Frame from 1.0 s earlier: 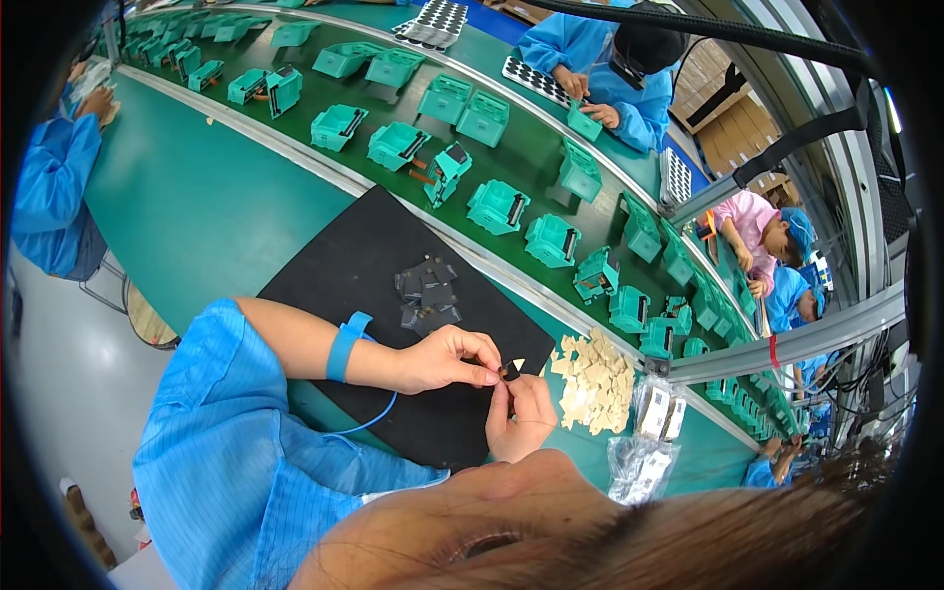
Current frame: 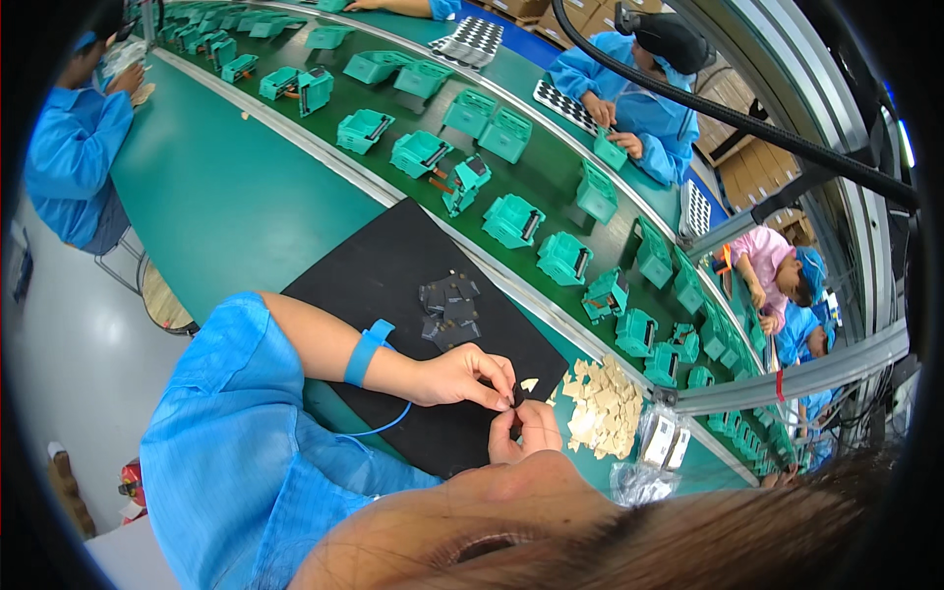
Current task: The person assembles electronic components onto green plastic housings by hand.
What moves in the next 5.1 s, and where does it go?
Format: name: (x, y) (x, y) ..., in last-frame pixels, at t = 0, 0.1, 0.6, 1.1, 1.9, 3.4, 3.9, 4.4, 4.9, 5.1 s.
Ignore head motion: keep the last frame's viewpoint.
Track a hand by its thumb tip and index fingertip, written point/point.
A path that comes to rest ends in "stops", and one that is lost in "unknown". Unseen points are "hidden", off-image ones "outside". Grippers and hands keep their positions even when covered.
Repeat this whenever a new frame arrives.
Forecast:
small black component with orange flex cable: (515, 403) (516, 395) (518, 399) (522, 402) (518, 422) (508, 420) (512, 419) (531, 425) (534, 433) (538, 433)
green plastic housing: (684, 342) (684, 342) (684, 342) (684, 342) (684, 342) (671, 326) (683, 325) (491, 423) (491, 431) (491, 431)
left hand: (502, 408)/(511, 406) (506, 408)/(513, 406) (507, 411)/(509, 412) (507, 414)/(508, 414) (502, 428)/(503, 426) (489, 426)/(493, 424) (494, 426)/(498, 426) (518, 409)/(540, 384) (536, 428)/(586, 418) (538, 434)/(584, 418)
right hand: (507, 411)/(513, 403) (512, 412)/(516, 404) (515, 413)/(519, 410) (597, 425)/(599, 430) (603, 419)/(595, 435) (658, 339)/(659, 343) (672, 346)/(678, 342) (532, 456)/(534, 454) (536, 443)/(547, 425) (535, 445)/(542, 431)

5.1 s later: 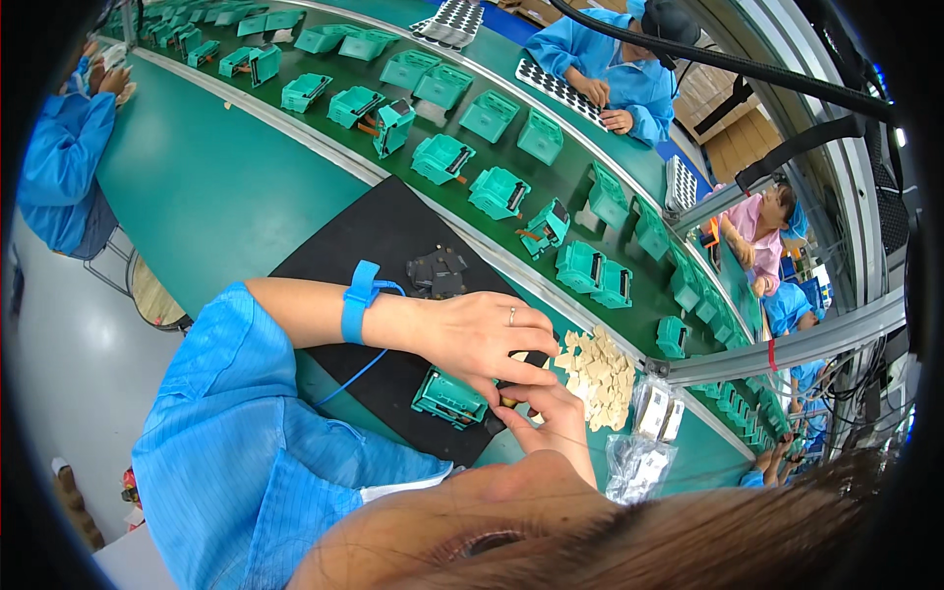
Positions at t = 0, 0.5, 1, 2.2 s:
small black component with orange flex cable: (500, 395) (510, 402) (559, 401) (533, 407)
green plastic housing: (451, 395) (451, 395) (472, 407) (487, 407)
left hand: (502, 398)/(551, 377) (503, 404)/(547, 376) (469, 430)/(509, 407) (471, 429)/(489, 393)
right hand: (499, 410)/(506, 393) (508, 415)/(512, 404) (566, 404)/(572, 398) (518, 398)/(526, 402)

